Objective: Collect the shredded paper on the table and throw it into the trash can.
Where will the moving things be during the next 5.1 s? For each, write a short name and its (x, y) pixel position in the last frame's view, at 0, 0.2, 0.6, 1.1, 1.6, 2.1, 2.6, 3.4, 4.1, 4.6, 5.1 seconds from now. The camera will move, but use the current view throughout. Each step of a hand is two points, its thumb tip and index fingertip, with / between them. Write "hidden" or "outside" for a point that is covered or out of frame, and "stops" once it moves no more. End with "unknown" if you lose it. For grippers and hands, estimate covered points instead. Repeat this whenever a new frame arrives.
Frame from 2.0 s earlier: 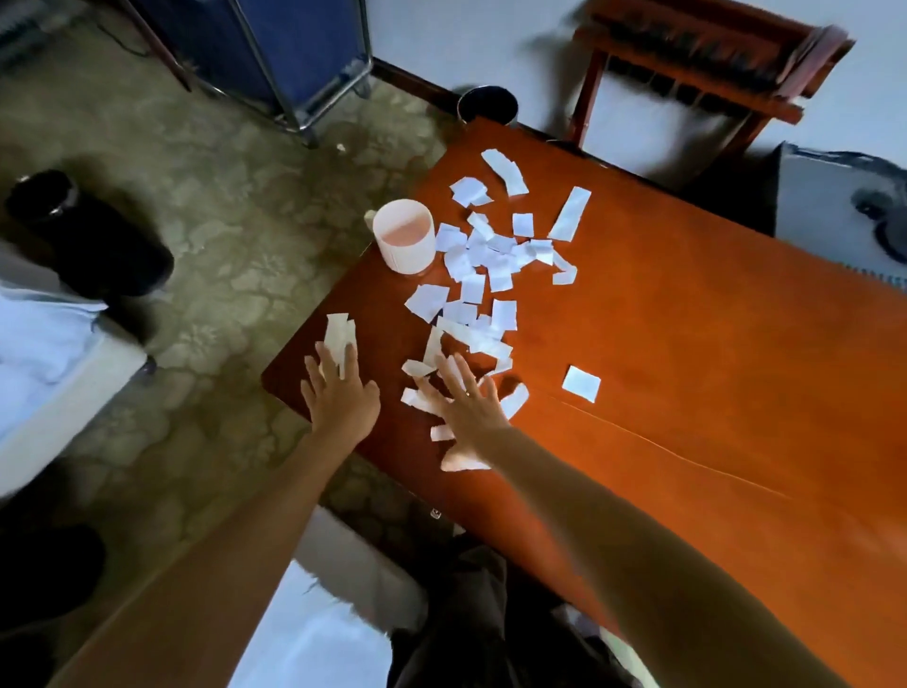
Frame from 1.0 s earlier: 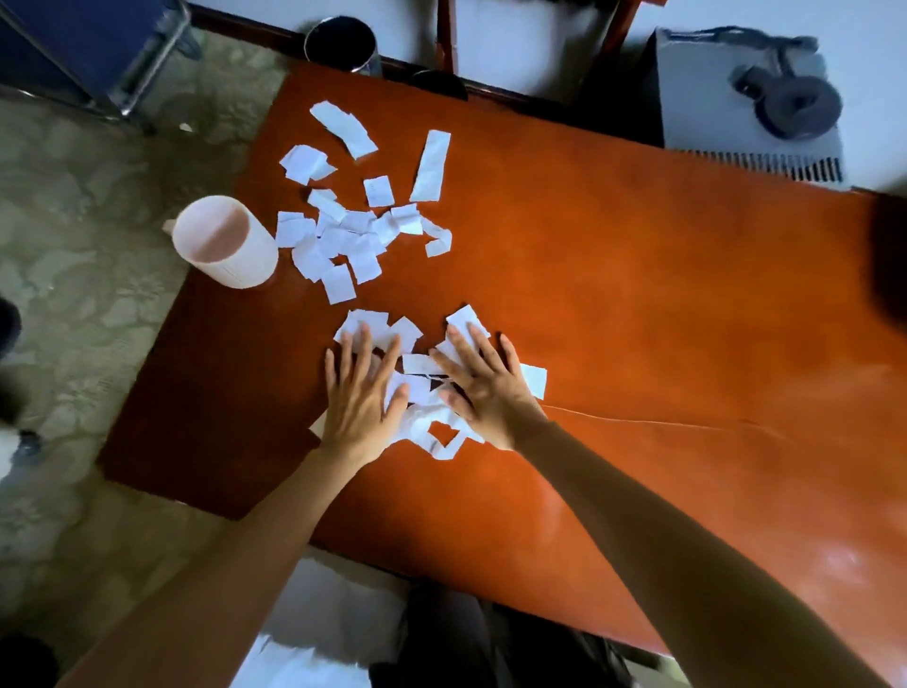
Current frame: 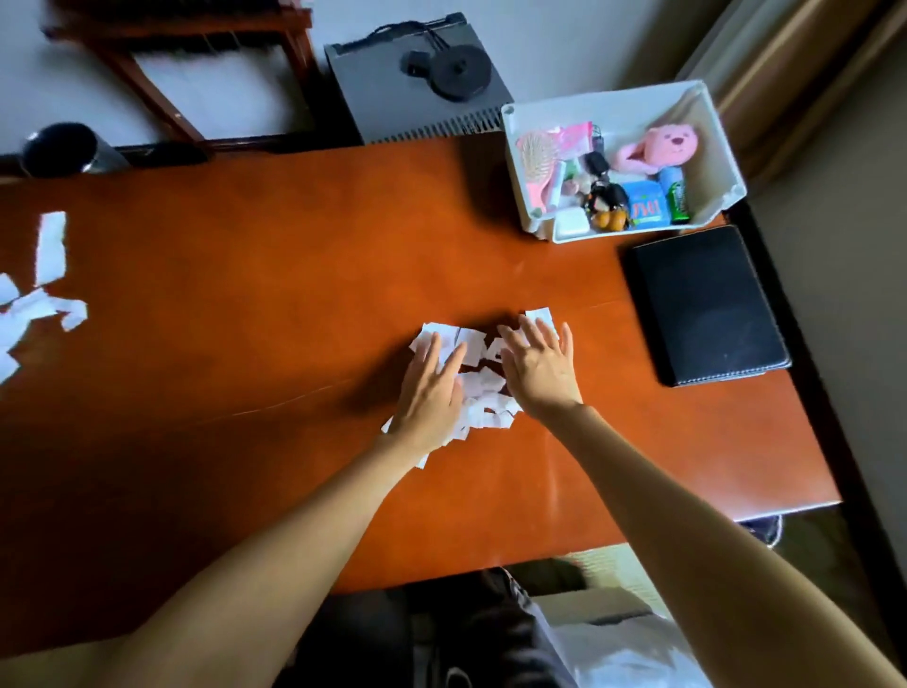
pile of white paper scraps: (479, 386) (483, 379) (483, 379) (483, 379) (483, 379) (483, 379) (483, 379) (530, 413) (525, 363) (510, 303) (511, 281)
pile of white paper scraps: (31, 301) (31, 301) (31, 301) (41, 339) (36, 345) (59, 361) (184, 373) (455, 369) hidden hidden hidden
left hand: (454, 371)/(457, 342) (368, 359)/(388, 335) (74, 330)/(76, 309) outside outside outside (121, 355)/(121, 330) (445, 361)/(431, 339) (504, 407)/(485, 366) (524, 417)/(506, 388) (518, 409)/(504, 388)
right hand: (507, 347)/(503, 322) (426, 324)/(426, 300) (112, 309)/(111, 280) outside/(11, 217) (5, 292)/outside outside/(16, 304) (159, 356)/(156, 325) (497, 344)/(483, 308) (582, 402)/(585, 361) (584, 432)/(581, 411) (647, 398)/(628, 382)

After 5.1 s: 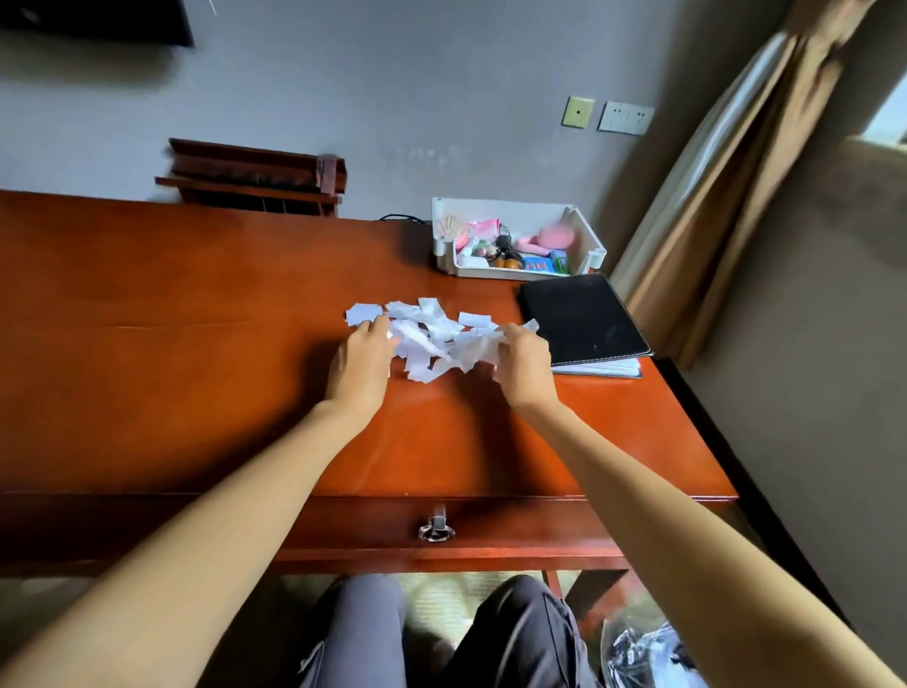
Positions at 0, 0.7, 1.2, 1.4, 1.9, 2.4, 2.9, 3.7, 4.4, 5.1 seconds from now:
pile of white paper scraps: (437, 338) (399, 324) (399, 324) (399, 324) (399, 324) (399, 324) (399, 324) (399, 324) (426, 336) (427, 337)
handful of white paper scraps: hidden (580, 333) (811, 536) (786, 603) (712, 683) outside stops
left hand: (384, 336)/(379, 328) (532, 306)/(541, 301) (801, 505)/(830, 518) (781, 566)/(811, 589) (718, 649)/(731, 655) (706, 647)/(708, 629) (752, 593)/(761, 576) (459, 368)/(463, 336) (417, 348)/(403, 326) (399, 317)/(397, 309)
right hand: (514, 357)/(499, 346) (637, 353)/(619, 324) (888, 576)/(857, 531) (862, 644)/(832, 612) outside outside/(736, 670) (811, 662)/(795, 646) (536, 392)/(538, 364) (458, 357)/(469, 326) (507, 331)/(507, 349)

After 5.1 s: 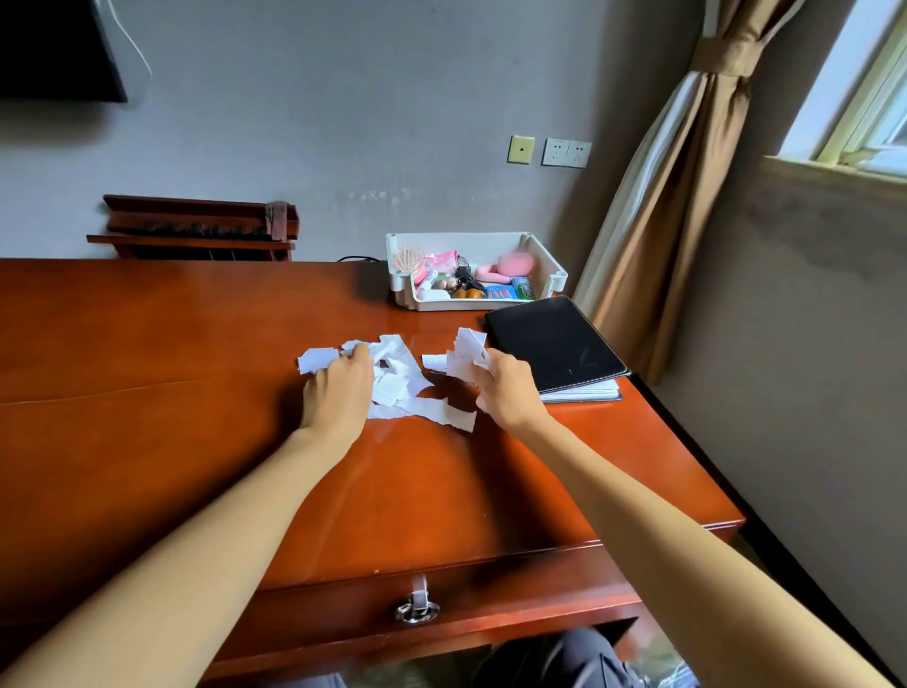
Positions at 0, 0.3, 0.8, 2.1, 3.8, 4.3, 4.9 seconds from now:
pile of white paper scraps: (390, 380) (416, 385) (416, 385) (416, 385) (416, 385) (385, 371) (400, 371)
handful of white paper scraps: (465, 355) (478, 340) (689, 374) outside hidden hidden hidden
left hand: (356, 361)/(354, 353) (384, 301)/(373, 302) (641, 338)/(628, 355) outside/(711, 686) (492, 404)/(491, 387) (363, 357)/(362, 327) (377, 372)/(366, 362)
right hand: (476, 365)/(478, 384) (491, 333)/(491, 351) (715, 364)/(714, 394) outside (598, 427)/(592, 420) (393, 403)/(414, 341) (442, 368)/(441, 355)

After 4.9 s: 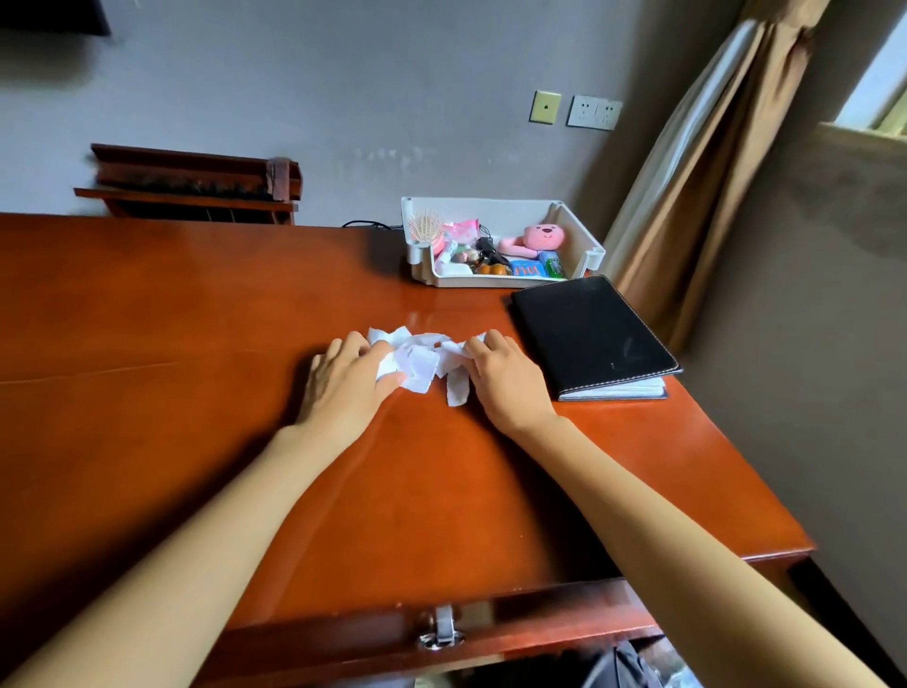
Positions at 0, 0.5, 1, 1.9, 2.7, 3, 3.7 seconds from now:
pile of white paper scraps: (421, 360) (437, 395) (437, 395) hidden hidden hidden hidden
handful of white paper scraps: hidden (451, 326) (548, 304) outside outside outside outside
left hand: (394, 360)/(381, 346) (389, 303)/(383, 307) (501, 277)/(491, 291) outside outside (732, 687)/(718, 681) (758, 646)/(753, 634)
right hand: (467, 356)/(465, 341) (519, 331)/(519, 326) (619, 298)/(623, 316) outside outside outside outside

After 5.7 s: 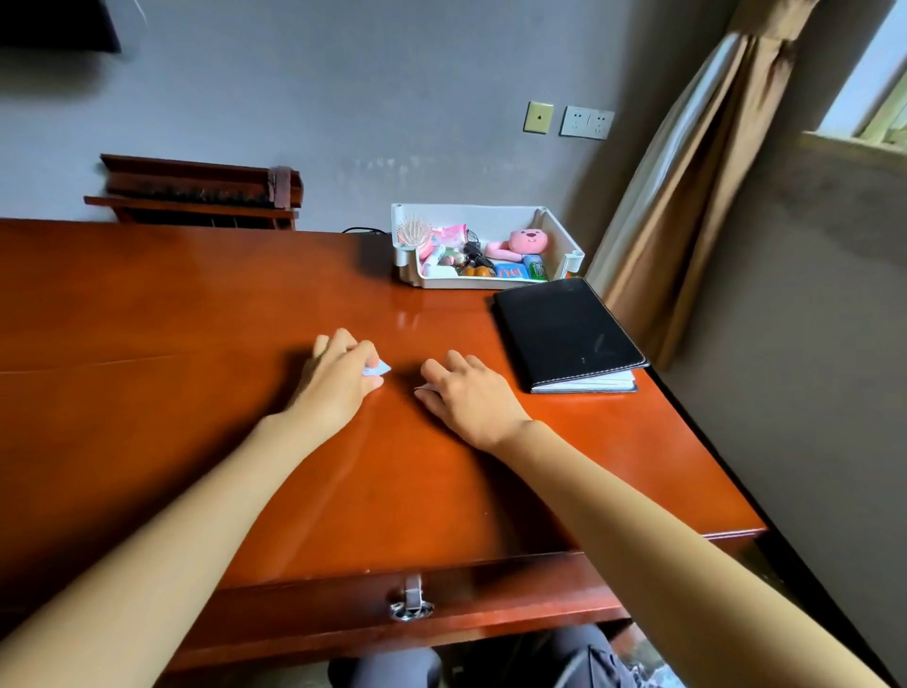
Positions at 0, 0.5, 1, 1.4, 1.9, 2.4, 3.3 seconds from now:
pile of white paper scraps: hidden hidden (389, 374) (394, 378) (499, 346) outside outside

